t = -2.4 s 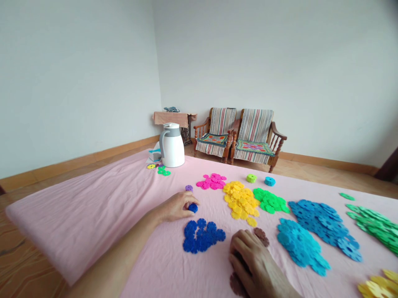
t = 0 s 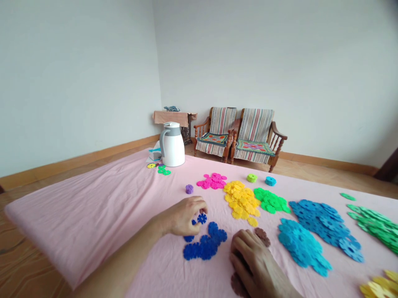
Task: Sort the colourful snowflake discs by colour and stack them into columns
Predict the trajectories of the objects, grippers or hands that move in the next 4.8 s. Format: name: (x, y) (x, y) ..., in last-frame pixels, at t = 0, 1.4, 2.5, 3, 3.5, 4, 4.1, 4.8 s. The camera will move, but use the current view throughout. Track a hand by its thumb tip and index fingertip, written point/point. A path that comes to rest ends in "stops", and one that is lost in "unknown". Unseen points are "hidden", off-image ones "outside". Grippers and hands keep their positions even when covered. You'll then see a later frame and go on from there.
dark blue snowflake disc: (202, 218) (195, 206) hidden hidden hidden hidden hidden hidden
dark blue snowflake disc: hidden (193, 229) (204, 224) (194, 202) (194, 205) hidden hidden hidden
dark blue snowflake disc: hidden hidden hidden (206, 223) (206, 223) (205, 222) (205, 223) (194, 200)
left hand: (196, 224)/(206, 217) (188, 241)/(192, 227) (209, 235)/(210, 226) (194, 208)/(197, 203) (194, 211)/(196, 206) (209, 238)/(212, 223) (211, 238)/(213, 224) (192, 205)/(196, 201)

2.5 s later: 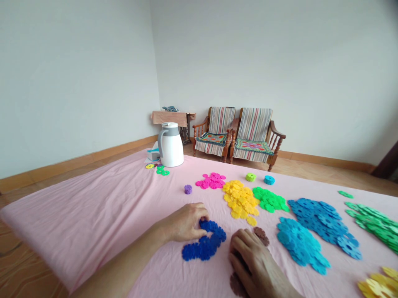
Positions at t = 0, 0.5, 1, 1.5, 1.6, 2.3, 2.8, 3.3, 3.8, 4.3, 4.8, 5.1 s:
dark blue snowflake disc: (203, 224) (193, 202) (193, 206) hidden hidden hidden hidden hidden hidden hidden hidden hidden
dark blue snowflake disc: hidden (204, 223) (204, 223) (204, 223) (204, 224) (192, 200) (193, 205) hidden hidden hidden hidden hidden
dark blue snowflake disc: hidden hidden hidden hidden hidden (203, 222) (203, 222) (203, 222) (200, 228) (193, 202) (193, 205) hidden
left hand: (207, 235)/(208, 227) (192, 208)/(196, 203) (192, 211)/(195, 206) (207, 238)/(210, 223) (209, 239)/(211, 224) (191, 206)/(195, 201) (193, 210)/(196, 204) (204, 231)/(206, 227) (200, 235)/(205, 228) (192, 206)/(196, 203) (193, 208)/(196, 206) (202, 220)/(205, 214)

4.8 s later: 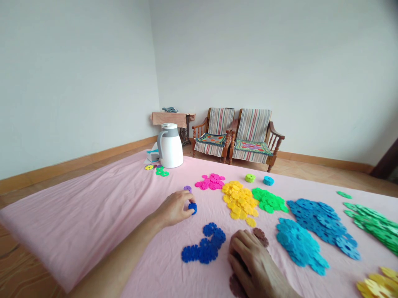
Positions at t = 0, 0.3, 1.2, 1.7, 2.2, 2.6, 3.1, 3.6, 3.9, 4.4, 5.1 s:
dark blue snowflake disc: (208, 230) (208, 230) (198, 205) (192, 205) (192, 205) (192, 205) (192, 205) (192, 205) (192, 205) hidden hidden
dark blue snowflake disc: hidden hidden hidden hidden hidden hidden hidden (210, 234) (207, 235) (200, 212) (192, 206)
left hand: (192, 210)/(195, 207) (201, 222)/(205, 215) (198, 211)/(204, 206) (193, 209)/(198, 206) (197, 214)/(201, 208) (207, 274)/(212, 246) (208, 232)/(211, 234) (213, 244)/(219, 233) (211, 250)/(215, 236) (200, 219)/(205, 212) (193, 211)/(198, 206)

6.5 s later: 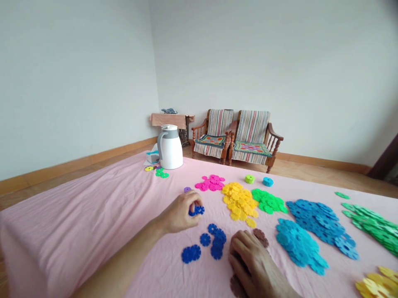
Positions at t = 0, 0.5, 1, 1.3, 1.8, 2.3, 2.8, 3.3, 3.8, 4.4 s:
left hand: (196, 217)/(201, 211) (193, 209)/(198, 204) (192, 217)/(205, 203) (195, 218)/(208, 207) (194, 218)/(203, 210) (200, 217)/(203, 208) (197, 213)/(201, 212) (189, 215)/(192, 207) (191, 215)/(185, 215) (190, 217)/(186, 216)
right hand: (234, 255)/(235, 267) (234, 257)/(236, 268) (234, 256)/(235, 267) (234, 256)/(236, 268) (235, 258)/(235, 267) (234, 257)/(235, 267) (234, 259)/(235, 267) (234, 258)/(235, 267) (226, 241)/(221, 248) (211, 219)/(201, 217)

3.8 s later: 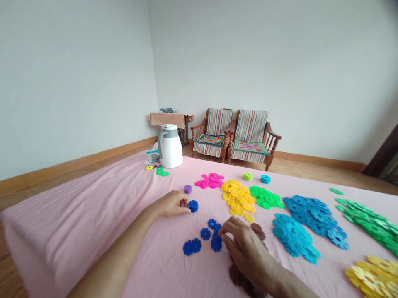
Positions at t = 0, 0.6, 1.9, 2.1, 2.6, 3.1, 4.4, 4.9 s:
dark blue snowflake disc: (205, 233) (205, 233) (205, 233) (205, 233) (205, 225) (192, 200) (193, 202) hidden
dark blue snowflake disc: (212, 223) (212, 223) (212, 223) (212, 223) (212, 223) (212, 223) (208, 230) (194, 199)
left hand: (190, 211)/(185, 211) (190, 213)/(186, 212) (198, 227)/(200, 222) (202, 240)/(207, 231) (201, 229)/(205, 222) (188, 205)/(192, 200) (208, 239)/(213, 231) (193, 205)/(198, 201)
right hand: (225, 234)/(220, 240) (210, 215)/(201, 213) (238, 227)/(229, 229) (242, 233)/(234, 235) (244, 230)/(235, 230) (244, 231)/(236, 232) stops

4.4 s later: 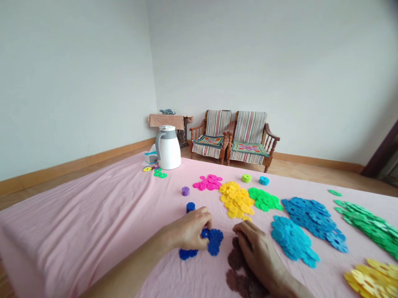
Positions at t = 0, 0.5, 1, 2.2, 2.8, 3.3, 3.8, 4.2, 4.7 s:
dark blue snowflake disc: (205, 233) (192, 202) (190, 204) (191, 204) (191, 204) (191, 204) hidden hidden hidden
dark blue snowflake disc: (213, 250) (213, 250) (213, 250) (213, 250) (213, 248) (211, 247) (191, 200) (191, 202) (191, 204)
left hand: (206, 242)/(211, 234) (190, 207)/(196, 203) (189, 209)/(193, 205) (177, 211)/(188, 218) (215, 263)/(221, 247) (209, 254)/(220, 250) (190, 203)/(194, 196) (189, 205)/(193, 197) (189, 207)/(194, 199)

